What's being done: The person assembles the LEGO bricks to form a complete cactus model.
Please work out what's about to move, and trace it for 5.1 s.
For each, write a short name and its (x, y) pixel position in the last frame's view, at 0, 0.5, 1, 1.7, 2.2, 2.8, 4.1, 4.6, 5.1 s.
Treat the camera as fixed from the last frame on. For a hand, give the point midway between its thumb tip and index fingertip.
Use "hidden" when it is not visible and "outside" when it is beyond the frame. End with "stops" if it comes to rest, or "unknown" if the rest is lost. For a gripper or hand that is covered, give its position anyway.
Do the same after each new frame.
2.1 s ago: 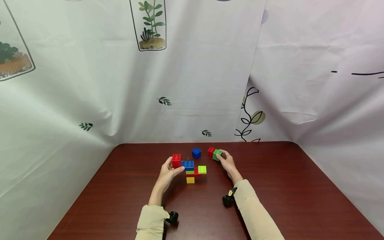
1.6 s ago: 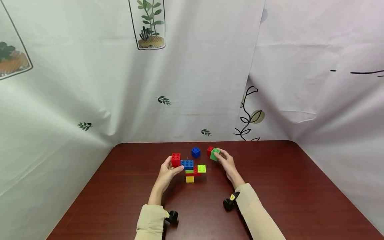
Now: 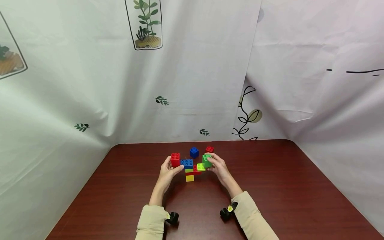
green square LEGO brick: (207, 161) (205, 162) (205, 163) (205, 163) (205, 163) (204, 163) (200, 172) (200, 176) (204, 171)
right hand: (204, 158) (202, 160) (202, 161) (201, 162) (201, 162) (200, 161) (193, 151) (192, 152) (197, 152)

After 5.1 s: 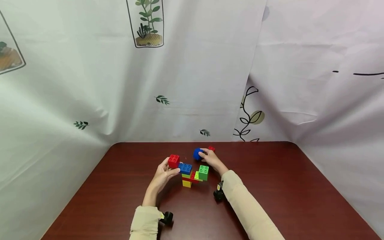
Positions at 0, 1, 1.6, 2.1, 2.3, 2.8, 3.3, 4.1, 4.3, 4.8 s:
multicolored LEGO cactus model: (187, 174) (191, 173) (191, 173) (192, 174) (191, 174) (192, 174) (192, 174) stops
green square LEGO brick: (203, 173) (208, 170) (209, 171) (209, 171) (209, 171) (209, 170) (210, 170) stops
blue square LEGO brick: (197, 154) (194, 158) (192, 161) (192, 163) (191, 163) (191, 163) (192, 164) (194, 162) stops
left hand: (174, 165) (179, 165) (179, 165) (180, 166) (179, 166) (180, 165) (181, 166) stops
right hand: (197, 153) (192, 154) (188, 159) (188, 161) (188, 161) (188, 160) (189, 161) (192, 157) (201, 147) (212, 145)

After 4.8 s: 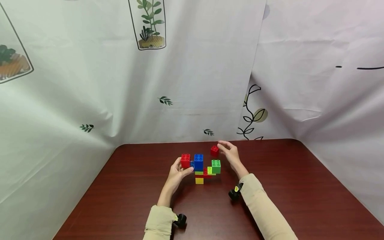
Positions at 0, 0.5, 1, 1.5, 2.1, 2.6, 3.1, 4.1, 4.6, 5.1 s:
red square LEGO brick: (215, 151) (215, 151) (214, 152) (214, 151) (216, 153) (214, 153) (211, 149) (201, 151) stops
right hand: (216, 144) (219, 148) (216, 149) (214, 150) (215, 151) (214, 150) (212, 147) (200, 147) (198, 150) (198, 152)

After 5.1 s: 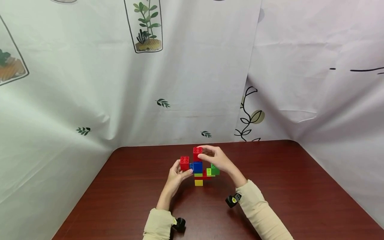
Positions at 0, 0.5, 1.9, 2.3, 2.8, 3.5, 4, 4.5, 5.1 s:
multicolored LEGO cactus model: (198, 173) (198, 174) (199, 172) (204, 173) (202, 173) (201, 170) (203, 170) (206, 172) (207, 174)
blue square LEGO brick: (198, 165) (198, 166) (199, 165) (203, 164) (203, 163) (200, 158) (202, 159) (205, 163) (206, 165)
red square LEGO brick: (198, 154) (197, 155) (199, 154) (203, 151) (204, 150) (199, 147) (201, 149) (204, 155) (205, 159)
right hand: (195, 154) (195, 154) (197, 154) (202, 149) (205, 148) (211, 168) (212, 171) (215, 173) (215, 174)

